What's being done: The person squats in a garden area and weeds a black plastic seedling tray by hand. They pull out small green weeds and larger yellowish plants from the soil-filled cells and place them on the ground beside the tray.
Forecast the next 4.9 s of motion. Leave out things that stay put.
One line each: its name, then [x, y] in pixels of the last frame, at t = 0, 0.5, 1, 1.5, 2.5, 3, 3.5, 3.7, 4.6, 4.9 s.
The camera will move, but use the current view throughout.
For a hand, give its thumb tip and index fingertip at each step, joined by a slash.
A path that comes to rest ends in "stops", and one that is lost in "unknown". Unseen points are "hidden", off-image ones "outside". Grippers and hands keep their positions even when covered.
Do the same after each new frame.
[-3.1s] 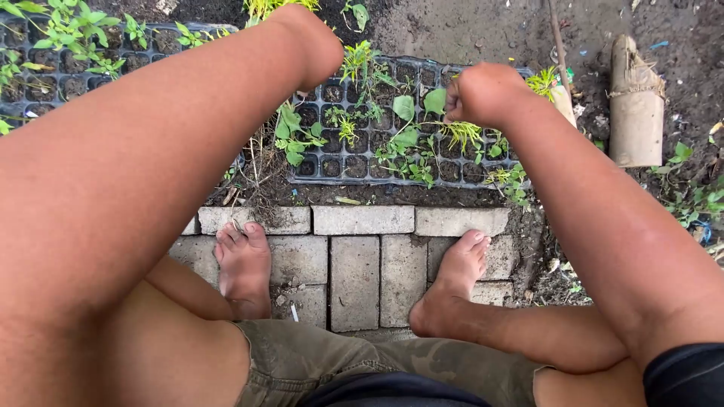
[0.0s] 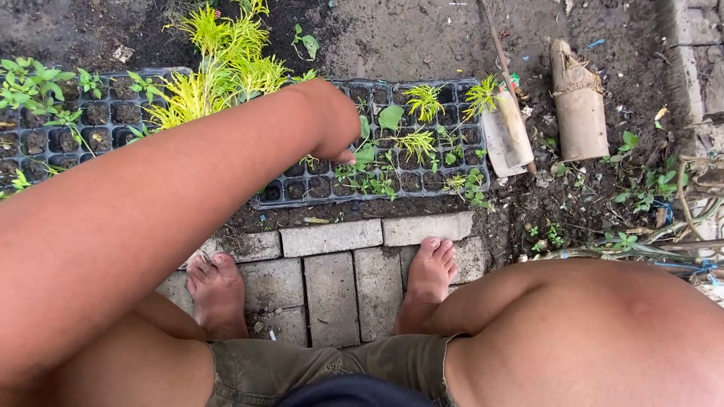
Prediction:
left hand: [348, 160]/[324, 142] [539, 35]/outside [635, 56]/outside [673, 159]/[682, 2] [679, 174]/[663, 17] [676, 168]/[674, 20] outside/[485, 6] outside/[446, 14] [369, 135]/[373, 120] [381, 143]/[384, 127]

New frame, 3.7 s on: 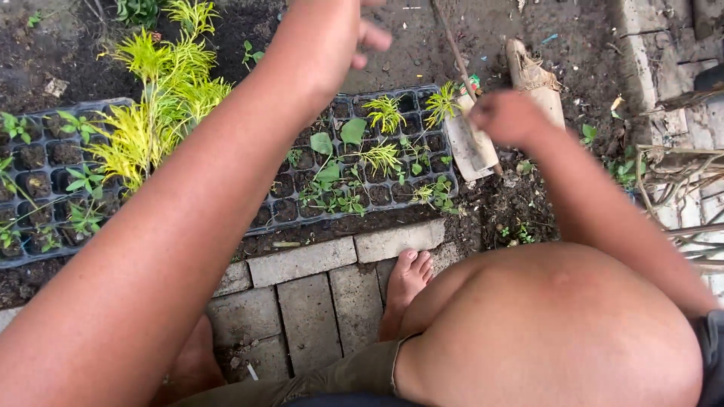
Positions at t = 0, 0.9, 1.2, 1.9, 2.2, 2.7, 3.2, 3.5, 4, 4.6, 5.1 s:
broad-leaf green weed: [321, 142] [321, 142] [321, 142] [321, 127] [324, 125] [352, 217] [353, 234] stops
yellow-green feathery seedling: [381, 157] [381, 157] [381, 157] [381, 157] [381, 157] [381, 157] [381, 157] [371, 113] [327, 97] [312, 98] [311, 91]
left hand: outside/[386, 26] [329, 147]/[333, 129] [343, 153]/[345, 136] [325, 158]/[306, 149] [315, 134]/[308, 140] [329, 213]/[330, 208] [340, 149]/[337, 131] [333, 133]/[331, 134] [316, 135]/[313, 137] [308, 139]/[308, 141] [311, 134]/[311, 137]
right hand: [475, 114]/[482, 113] [436, 187]/[440, 185] [435, 201]/[440, 194] [435, 200]/[437, 193] [437, 200]/[439, 194] [437, 194]/[439, 191] [437, 194]/[436, 193] [435, 191]/[433, 191] [434, 193]/[436, 187] [472, 144]/[478, 144] [367, 156]/[371, 154]

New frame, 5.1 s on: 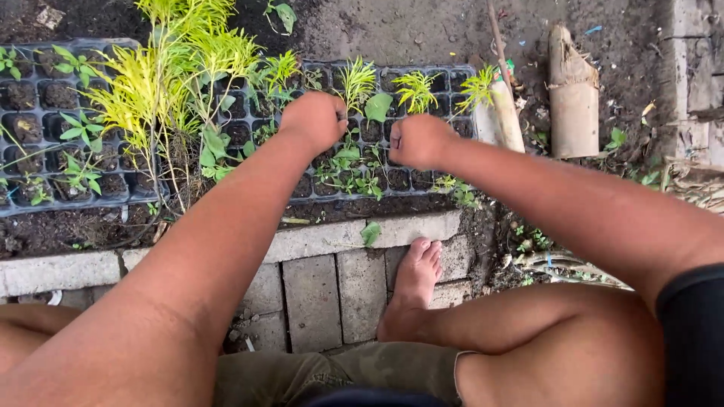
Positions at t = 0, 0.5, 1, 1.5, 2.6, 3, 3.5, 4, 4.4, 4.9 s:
yellow-green feathery seedling: [358, 80] [357, 81] [356, 80] [362, 82] [371, 87] [369, 88] [359, 77] [366, 78] [363, 73] [362, 82]
right hand: [396, 154]/[401, 152] [387, 150]/[390, 149] [388, 153]/[390, 150] [407, 124]/[410, 121] [421, 152]/[427, 137] [373, 173]/[356, 135] [366, 162]/[356, 127] [367, 165]/[352, 138] [361, 165]/[348, 137] [362, 165]/[353, 139]

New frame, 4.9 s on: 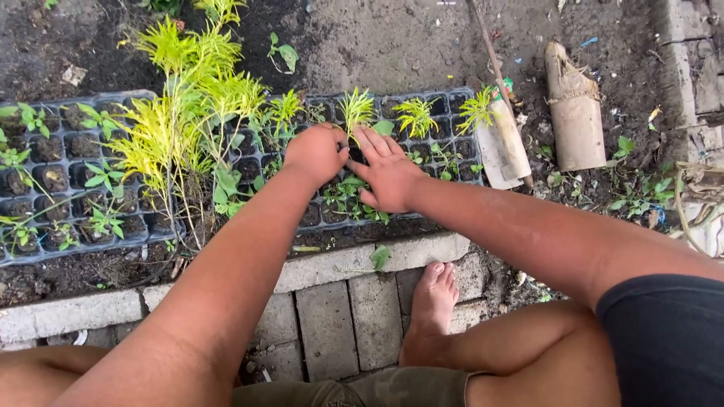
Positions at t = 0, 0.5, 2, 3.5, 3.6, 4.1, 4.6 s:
left hand: [346, 145]/[341, 152] [345, 146]/[341, 152] [349, 155]/[349, 153] [342, 157]/[346, 147] [338, 151]/[341, 141] [320, 132]/[320, 120] [339, 197]/[338, 175]
right hand: [361, 189]/[351, 163] [362, 187]/[352, 162] [354, 186]/[356, 159] [380, 192]/[373, 173] [386, 194]/[383, 172] [404, 190]/[413, 185] [399, 196]/[406, 185]

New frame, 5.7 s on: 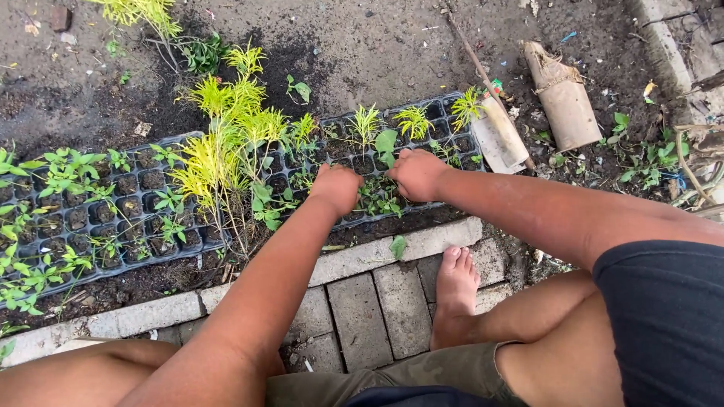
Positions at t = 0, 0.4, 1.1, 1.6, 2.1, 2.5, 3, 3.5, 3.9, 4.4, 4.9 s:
left hand: [358, 196]/[356, 188] [363, 193]/[363, 175] [342, 187]/[341, 188] [355, 192]/[352, 187] [365, 164]/[361, 179] [364, 157]/[362, 170] [365, 148]/[359, 164] [353, 156]/[350, 164] [360, 190]/[360, 178] [349, 171]/[346, 171] [365, 184]/[363, 183]
right hand: [400, 185]/[397, 179] [397, 189]/[394, 182] [400, 192]/[389, 178] [393, 203]/[380, 184] [388, 202]/[382, 184] [391, 201]/[380, 195] [392, 204]/[376, 191] [397, 203]/[376, 182] [394, 196]/[375, 180] [401, 214]/[385, 206] [407, 197]/[399, 192]

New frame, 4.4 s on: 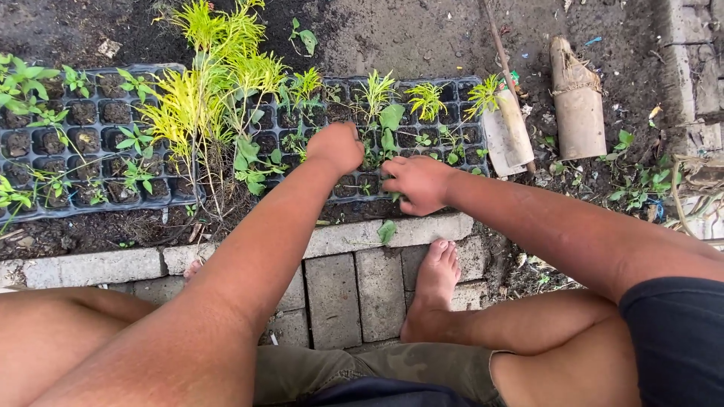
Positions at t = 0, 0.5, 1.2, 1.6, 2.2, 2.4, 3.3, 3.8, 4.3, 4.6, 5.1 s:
small yellow-green sprig: hidden hidden hidden hidden hidden hidden [318, 155] [329, 152] [335, 155] [331, 139] [340, 125]
left hand: [356, 142]/[350, 141] [372, 160]/[369, 158] [347, 190]/[349, 187] [340, 183]/[345, 176] [335, 170]/[335, 176] [312, 182]/[310, 191] [296, 169]/[302, 172] [323, 164]/[321, 151] [326, 164]/[319, 161] [324, 150]/[312, 150] [329, 140]/[318, 148]
right hand: [403, 199]/[387, 187] [412, 181]/[403, 174] [408, 182]/[398, 177] [382, 207]/[368, 194] [388, 204]/[371, 190] [389, 204]/[374, 193] [388, 211]/[382, 205] [382, 210]/[378, 205] [384, 210]/[379, 205] [388, 211]/[385, 205] [384, 207]/[379, 202]

